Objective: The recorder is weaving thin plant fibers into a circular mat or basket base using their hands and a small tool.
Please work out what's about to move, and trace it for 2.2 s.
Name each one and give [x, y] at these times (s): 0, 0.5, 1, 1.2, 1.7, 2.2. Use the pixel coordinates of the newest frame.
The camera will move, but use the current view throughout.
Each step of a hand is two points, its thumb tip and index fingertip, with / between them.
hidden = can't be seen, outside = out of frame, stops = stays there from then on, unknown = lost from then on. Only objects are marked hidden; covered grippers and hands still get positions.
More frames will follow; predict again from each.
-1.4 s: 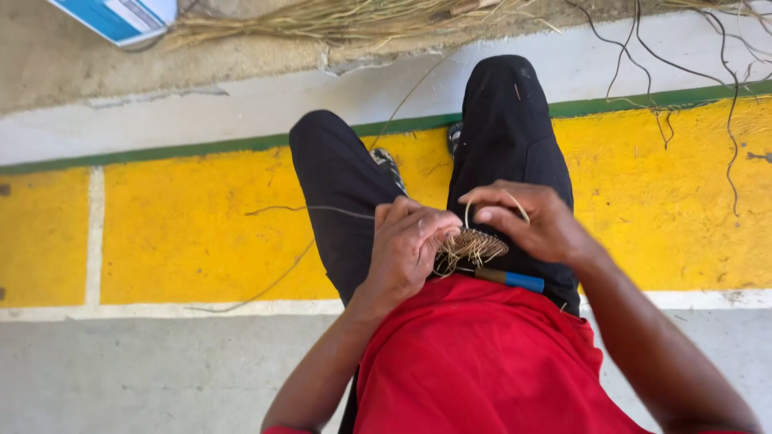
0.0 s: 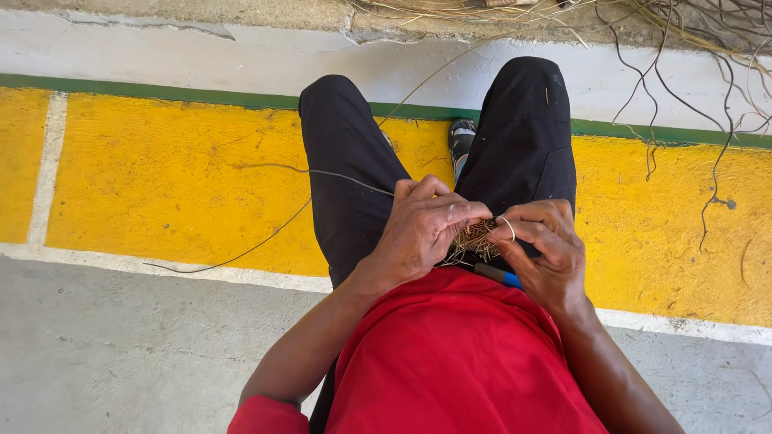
pale weaving fiber strand: [508, 225] [491, 232] [494, 168] [484, 195] [501, 182] [500, 229]
left hand: [472, 222]/[489, 213] [468, 225]/[490, 214] [467, 230]/[489, 220] [469, 218]/[475, 208] [471, 218]/[471, 216] [465, 217]/[481, 207]
right hand: [489, 237]/[497, 229] [487, 237]/[491, 229] [501, 159]/[499, 158] [490, 194]/[481, 186] [486, 199]/[491, 211] [527, 263]/[515, 252]

